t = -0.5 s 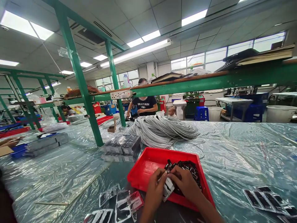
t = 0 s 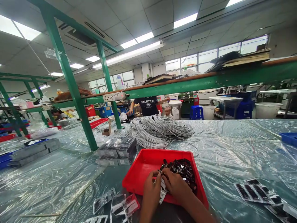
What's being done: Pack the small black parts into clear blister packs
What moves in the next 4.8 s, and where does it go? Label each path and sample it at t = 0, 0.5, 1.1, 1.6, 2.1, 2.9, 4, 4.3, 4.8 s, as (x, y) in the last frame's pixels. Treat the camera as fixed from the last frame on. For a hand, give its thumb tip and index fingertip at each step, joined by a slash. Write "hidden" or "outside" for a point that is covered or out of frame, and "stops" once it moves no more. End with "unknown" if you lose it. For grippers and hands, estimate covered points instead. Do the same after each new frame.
clear blister pack with printed card: (162, 189) (163, 188) (161, 175) (165, 175) (165, 181) (163, 189) (157, 164) (158, 167) (159, 167)
left hand: (162, 172)/(162, 175) (162, 173)/(162, 174) (156, 171)/(156, 169) (159, 175)/(161, 175) (160, 181)/(164, 177) (162, 180)/(162, 184) (156, 172)/(158, 173) (155, 168)/(156, 169) (160, 175)/(160, 172)
right hand: (163, 175)/(161, 175) (163, 174)/(160, 173) (164, 173)/(164, 172) (165, 173)/(163, 174) (165, 177)/(162, 178) (164, 183)/(168, 183) (171, 169)/(168, 169) (163, 180)/(160, 166) (163, 171)/(160, 167)

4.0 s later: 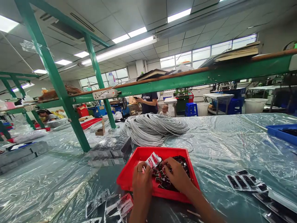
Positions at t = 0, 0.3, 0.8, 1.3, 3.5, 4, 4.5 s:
thin wooden stick: (196, 214) (196, 214) (196, 214) (196, 214) (196, 214) (196, 214) outside
clear blister pack with printed card: (152, 162) (153, 164) (154, 164) (154, 169) (112, 213) stops
clear blister pack with printed card: (241, 182) (241, 182) (241, 182) (241, 182) (233, 184) (213, 213) outside
left hand: (150, 170)/(153, 170) (149, 166)/(151, 167) (154, 172)/(155, 170) (155, 176)/(157, 175) unknown
right hand: (166, 166)/(162, 166) (157, 177)/(155, 164) (158, 169)/(154, 164) (157, 171)/(153, 165) (242, 189)/(231, 183) unknown

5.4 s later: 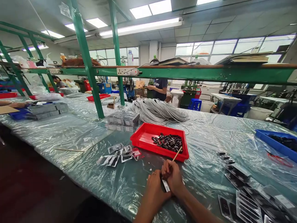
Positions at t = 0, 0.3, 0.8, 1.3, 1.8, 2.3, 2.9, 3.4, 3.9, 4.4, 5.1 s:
thin wooden stick: (176, 156) (177, 156) (184, 161) (181, 157) (191, 156) (185, 155) (197, 157) (187, 175) stops
clear blister pack with printed card: (165, 185) (166, 185) (169, 183) (170, 184) (174, 182) (176, 182) (176, 180) (168, 161) (163, 132) (166, 134) (168, 130)
left hand: (170, 190)/(165, 177) (170, 189)/(165, 179) (170, 189)/(166, 176) (173, 190)/(168, 179) (178, 192)/(170, 174) (179, 187)/(173, 174) (180, 190)/(172, 172) (164, 156)/(166, 158) (165, 126)/(164, 130) (169, 129)/(167, 132) (166, 127)/(166, 132)
right hand: (168, 160)/(170, 172) (168, 161)/(170, 173) (175, 165)/(180, 176) (171, 161)/(177, 172) (180, 159)/(185, 171) (177, 156)/(181, 167) (189, 160)/(192, 173) (178, 157)/(176, 156) (166, 127)/(163, 128) (168, 130)/(168, 132) (169, 128)/(168, 129)

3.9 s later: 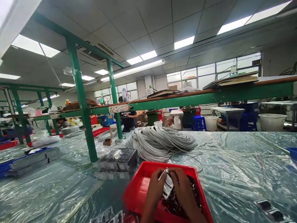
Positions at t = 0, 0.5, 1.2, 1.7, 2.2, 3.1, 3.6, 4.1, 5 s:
clear blister pack with printed card: (167, 184) (171, 187) (173, 177) (172, 178) (171, 175) (174, 169) (172, 170) (172, 175) hidden
left hand: (168, 172)/(168, 177) (174, 175)/(174, 179) (170, 172)/(171, 179) (169, 171)/(169, 176) (170, 168)/(170, 174) (170, 170)/(172, 176) (169, 170)/(170, 177) (173, 175)/(172, 181) unknown
right hand: (169, 173)/(167, 174) (174, 176)/(174, 179) (175, 172)/(174, 172) (175, 171)/(173, 170) (173, 169)/(174, 165) (175, 170)/(177, 178) (175, 170)/(174, 179) (171, 177)/(173, 177) (225, 175)/(218, 168)

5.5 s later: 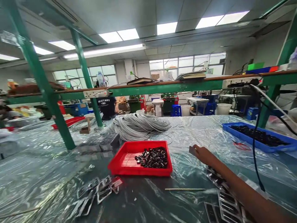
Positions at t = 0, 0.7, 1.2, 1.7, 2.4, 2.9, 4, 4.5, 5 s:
thin wooden stick: (185, 190) (175, 184) (162, 174) (170, 188) (172, 180) (174, 175) (178, 201) hidden hidden
clear blister pack with printed card: (194, 151) (158, 222) (156, 219) (157, 219) (163, 213) (166, 211) (152, 195) (144, 158) (150, 155)
right hand: (196, 155)/(192, 153) (180, 193)/(182, 196) (150, 181)/(158, 196) (156, 193)/(166, 209) unknown

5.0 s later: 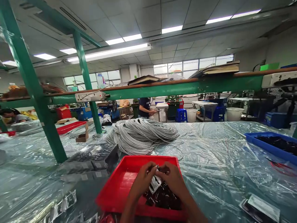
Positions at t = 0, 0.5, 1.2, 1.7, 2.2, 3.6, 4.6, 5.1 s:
clear blister pack with printed card: (155, 181) (153, 181) (157, 169) (158, 168) (158, 176) (159, 169) (157, 163) (158, 163)
left hand: (157, 166)/(158, 171) (157, 168)/(157, 174) (153, 164)/(154, 169) (156, 163)/(154, 170) (158, 169)/(157, 175) (159, 169)/(158, 174) (154, 172)/(154, 175) (157, 169)/(155, 174)
right hand: (155, 171)/(158, 171) (159, 170)/(159, 172) (159, 164)/(159, 167) (160, 164)/(161, 162) (160, 172)/(159, 174) (161, 172)/(159, 171) (159, 166)/(161, 172) (157, 170)/(160, 168)

